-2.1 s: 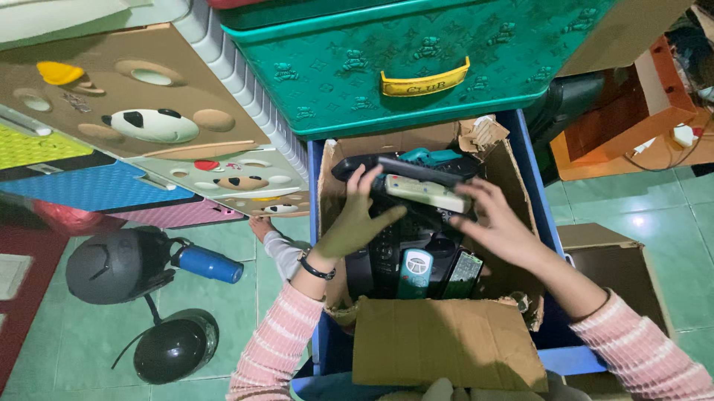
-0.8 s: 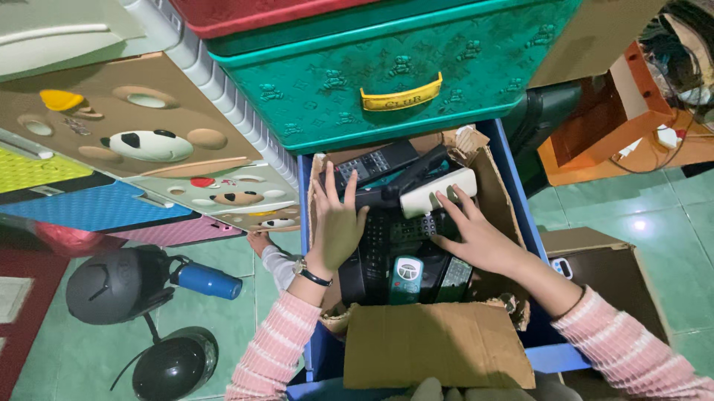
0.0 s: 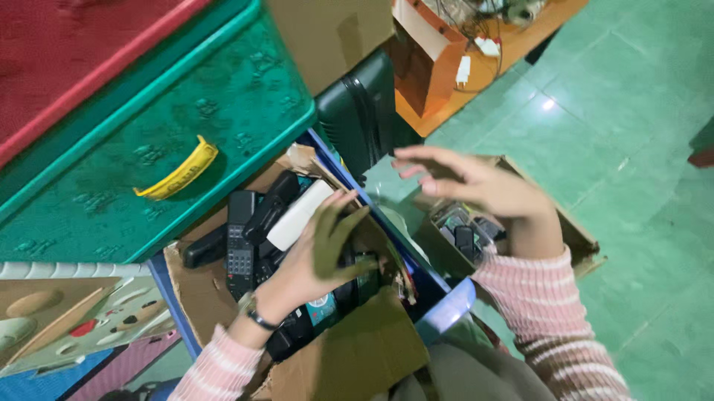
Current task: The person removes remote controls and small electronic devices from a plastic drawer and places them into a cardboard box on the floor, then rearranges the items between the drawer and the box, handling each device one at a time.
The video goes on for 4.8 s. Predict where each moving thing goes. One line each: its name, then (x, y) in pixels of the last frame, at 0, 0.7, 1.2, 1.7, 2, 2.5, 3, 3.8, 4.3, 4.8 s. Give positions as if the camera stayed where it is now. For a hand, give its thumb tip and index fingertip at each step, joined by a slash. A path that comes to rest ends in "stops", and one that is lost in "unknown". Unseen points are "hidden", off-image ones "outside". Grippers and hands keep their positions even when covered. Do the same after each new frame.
stack of dark grey remotes: (477, 232) (477, 232) (477, 232) (567, 212) (539, 215) (539, 209) (528, 219) (517, 222) (554, 211) (608, 199)
left hand: (371, 269)/(364, 208) (457, 274)/(467, 215) (491, 234)/(504, 200) (473, 258)/(474, 230) (476, 259)/(471, 229) (469, 256)/(461, 230) (466, 255)/(457, 231) (464, 253)/(454, 233) (473, 240)/(463, 217) (501, 247)/(512, 219)
right hand: (425, 190)/(399, 156) (539, 172)/(523, 145) (547, 256)/(530, 254) (528, 248)/(519, 258) (506, 239)/(491, 244) (512, 242)/(501, 241) (504, 248)/(501, 280) (507, 255)/(490, 286) (533, 260)/(518, 261) (553, 258)/(550, 255)

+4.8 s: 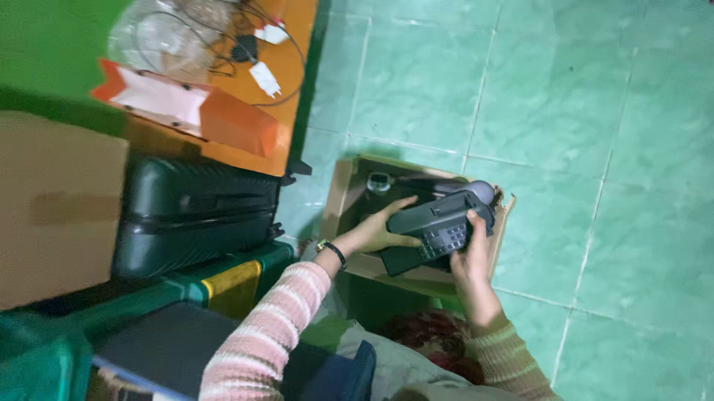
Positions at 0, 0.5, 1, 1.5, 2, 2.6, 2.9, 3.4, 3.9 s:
stack of dark grey remotes: (435, 228) (354, 246) outside outside outside outside outside outside outside
left hand: (416, 246)/(415, 198) (326, 300)/(303, 227) outside outside outside outside outside outside outside
right hand: (473, 213)/(471, 205) (402, 200)/(378, 181) (136, 353)/(130, 347) outside (178, 374)/(176, 353) (179, 303)/(161, 271) (163, 317)/(130, 291) (162, 297)/(172, 272) (168, 314)/(168, 296)

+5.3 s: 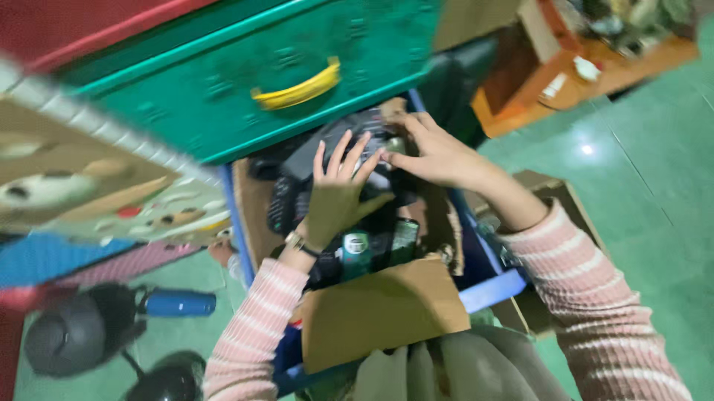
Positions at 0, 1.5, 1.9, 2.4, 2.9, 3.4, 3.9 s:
white and green digital timer: hidden (497, 217) (486, 218) (483, 219) (501, 246) (555, 255) (527, 193)
left hand: (389, 198)/(380, 150) (497, 253)/(494, 218) (490, 249)/(485, 215) (490, 247)/(485, 214) (494, 263)/(493, 228) (530, 261)/(545, 220) (494, 227)/(508, 144)
right hand: (389, 159)/(391, 114) (514, 218)/(504, 218) (511, 201)/(504, 202) (509, 200)/(504, 204) (510, 240)/(505, 242) (557, 257)/(561, 237) (521, 205)/(517, 160)

